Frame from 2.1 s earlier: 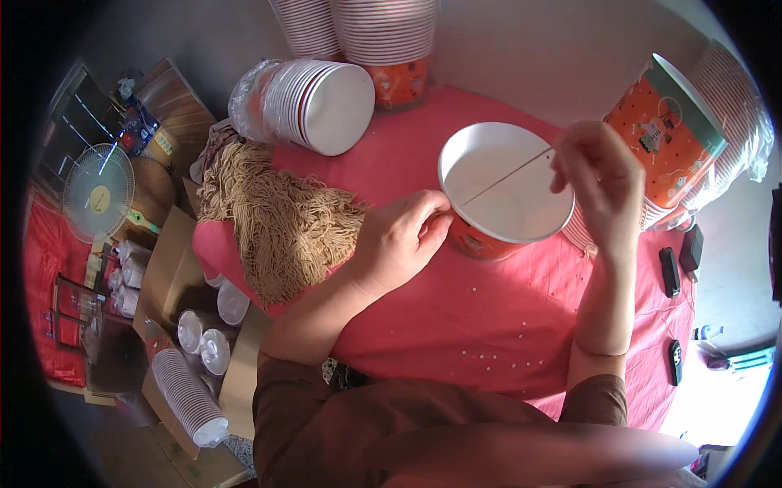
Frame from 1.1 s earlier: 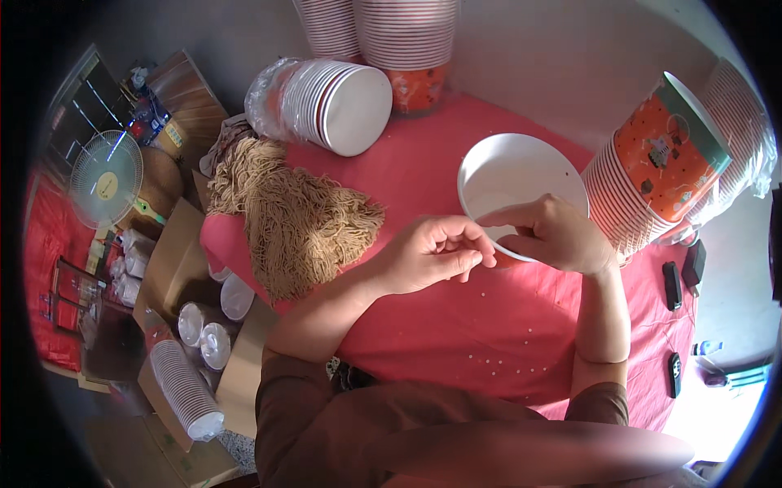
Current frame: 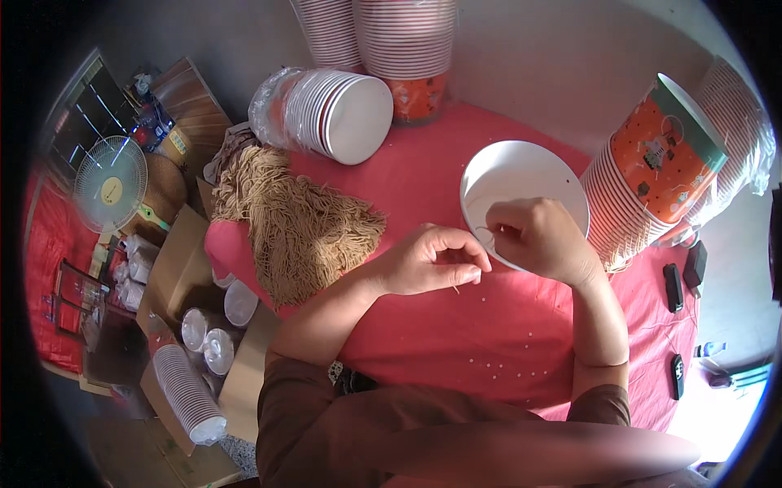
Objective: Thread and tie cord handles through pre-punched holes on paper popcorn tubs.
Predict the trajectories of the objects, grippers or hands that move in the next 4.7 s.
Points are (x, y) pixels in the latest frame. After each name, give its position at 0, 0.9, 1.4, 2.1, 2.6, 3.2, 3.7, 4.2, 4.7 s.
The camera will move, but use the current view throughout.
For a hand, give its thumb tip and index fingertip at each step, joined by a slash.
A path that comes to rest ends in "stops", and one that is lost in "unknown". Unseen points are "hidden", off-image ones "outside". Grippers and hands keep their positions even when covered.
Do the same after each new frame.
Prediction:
orange paper popcorn tub: (523, 195) (519, 208) stops
tan cord handle: (486, 234) (518, 212) (506, 213) (507, 217) (492, 214) (500, 207) (495, 226) stops
left hand: (475, 275)/(484, 271) (454, 222)/(467, 220) (473, 194)/(485, 196) (500, 239)/(502, 231) (479, 214)/(487, 218) (480, 215)/(488, 211) (479, 221)/(488, 221) (480, 223)/(490, 221) (480, 228)/(484, 220)
right hand: (502, 235)/(502, 232) (549, 196)/(549, 193) (537, 204)/(537, 194) (520, 206)/(525, 198) (510, 219)/(507, 204) (518, 206)/(526, 203) (504, 217)/(509, 213) (499, 218)/(506, 215) (498, 221)/(500, 215)

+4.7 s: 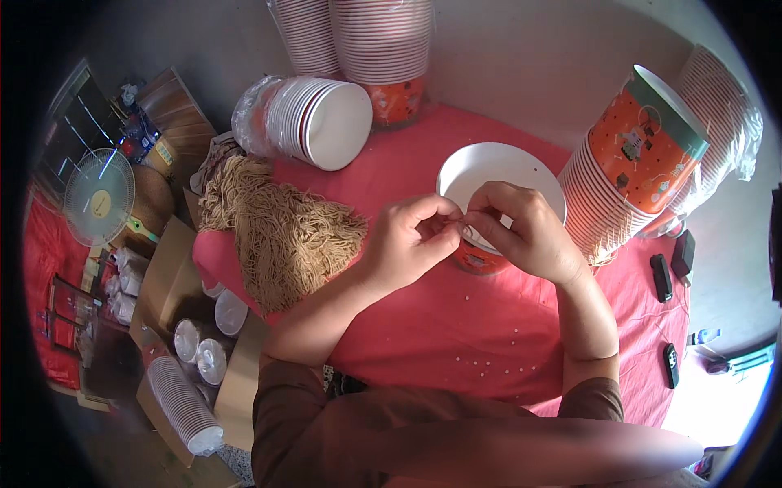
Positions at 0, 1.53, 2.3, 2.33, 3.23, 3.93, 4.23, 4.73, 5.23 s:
tan cord handle: (468, 229) (470, 209) stops
left hand: (457, 227)/(460, 220) (442, 216)/(448, 213) (442, 204)/(453, 205) (442, 206)/(453, 205) (451, 213)/(459, 209) (452, 207)/(459, 209) (452, 211)/(457, 208) stops

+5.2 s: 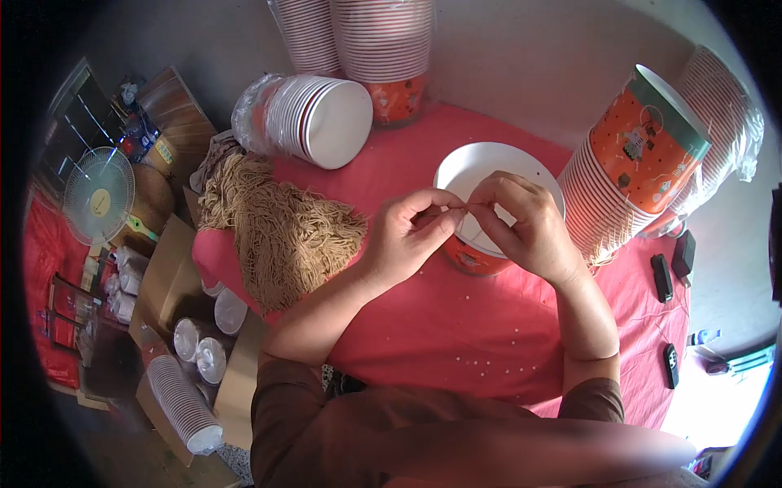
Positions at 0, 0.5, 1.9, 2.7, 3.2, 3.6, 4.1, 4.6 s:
orange paper popcorn tub: (491, 205) (491, 205) (499, 212) (503, 214) (501, 213) (498, 217) (466, 212) (487, 202)
tan cord handle: (469, 212) (474, 212) (510, 184) (515, 160) (516, 162) (509, 187) (453, 229) (467, 225)
left hand: (456, 212)/(461, 204) (459, 210)/(464, 208) (447, 217)/(447, 210) (453, 227)/(453, 222) (453, 230)/(452, 225) (455, 228)/(456, 222) (395, 150)/(404, 146) (467, 256)/(460, 238)
right hand: (476, 212)/(482, 205) (483, 203)/(490, 200) (530, 176)/(533, 177) (532, 152)/(527, 154) (531, 151)/(526, 155) (530, 166)/(529, 166) (500, 239)/(503, 235) (488, 237)/(495, 235)

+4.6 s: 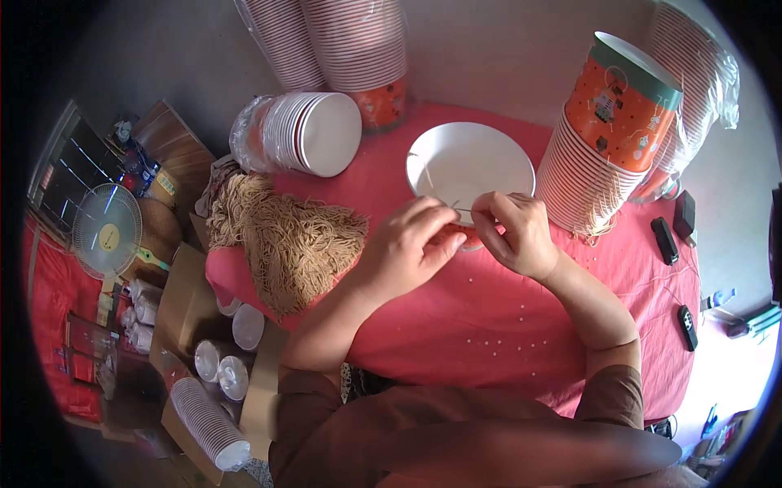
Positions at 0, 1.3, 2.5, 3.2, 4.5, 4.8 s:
orange paper popcorn tub: (469, 181) (487, 186) (487, 186) (487, 186) (510, 181) (509, 182)
tan cord handle: (457, 207) (485, 156) (506, 191) (476, 190) (504, 178) (502, 182)
left hand: (460, 236)/(451, 220) (453, 224)/(452, 206) (435, 218)/(440, 220) (471, 252)/(468, 246) (447, 248)/(466, 239) (449, 249)/(467, 239)
right hand: (479, 216)/(484, 213) (515, 190)/(507, 190) (549, 154)/(542, 149) (491, 257)/(482, 242) (501, 243)/(510, 236) (504, 246)/(508, 239)

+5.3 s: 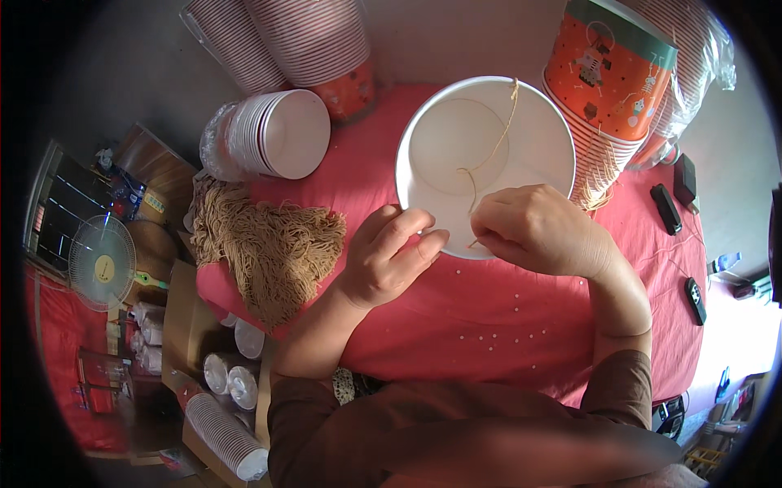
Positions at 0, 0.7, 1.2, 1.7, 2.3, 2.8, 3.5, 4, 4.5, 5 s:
orange paper popcorn tub: (485, 167) (475, 166) (484, 162) (483, 162) (461, 173) (465, 170) (448, 168) stops
tan cord handle: (479, 167) (461, 166) (490, 156) (497, 170) (469, 162) (474, 117) (459, 149) (441, 188) (472, 133) (469, 138)
left hand: (430, 239)/(441, 235) (426, 228)/(434, 209) (449, 234)/(444, 223) (376, 201)/(383, 194) (422, 210)/(427, 204) (443, 193)/(449, 196) (411, 181)/(420, 181) (418, 198)/(422, 194) (430, 204)/(434, 197) (428, 207)/(426, 200)
right hand: (485, 239)/(498, 231) (469, 246)/(463, 231) (469, 233)/(461, 219) (467, 231)/(463, 223) (477, 211)/(464, 202) (450, 182)/(432, 162) (447, 195)/(443, 181) (463, 188)/(459, 181) (448, 200)/(446, 190) (449, 201)/(446, 196)

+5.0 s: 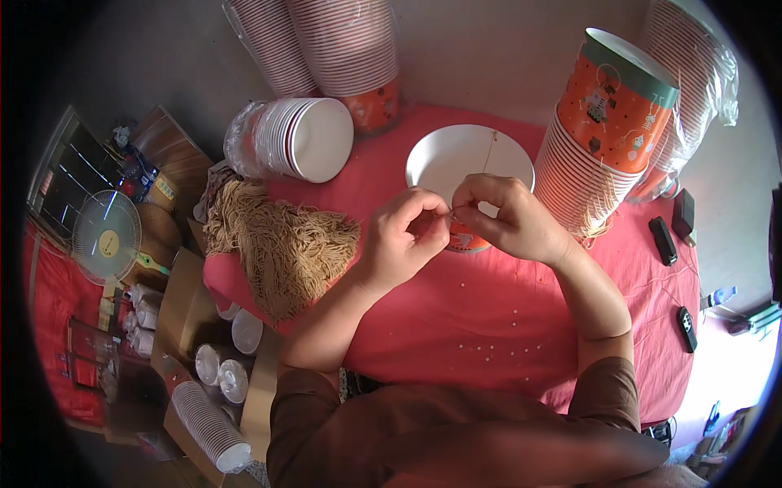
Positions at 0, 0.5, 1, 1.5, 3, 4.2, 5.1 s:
orange paper popcorn tub: (467, 185) (467, 185) (467, 185) (467, 185) (467, 185) (464, 191) (455, 170)
tan cord handle: (486, 161) (489, 162) (490, 162) (485, 161) (496, 165) (484, 178) (440, 149)
left hand: (443, 220)/(443, 213) (445, 220)/(447, 213) (431, 207)/(437, 207) (425, 199)/(436, 205) (433, 207)/(434, 203) (434, 224)/(432, 218) (387, 170)/(390, 160)
right hand: (463, 216)/(461, 211) (461, 217)/(462, 215) (450, 222)/(450, 207) (455, 223)/(453, 207) (471, 211)/(471, 200) (515, 158)/(520, 148) (529, 222)/(506, 166)

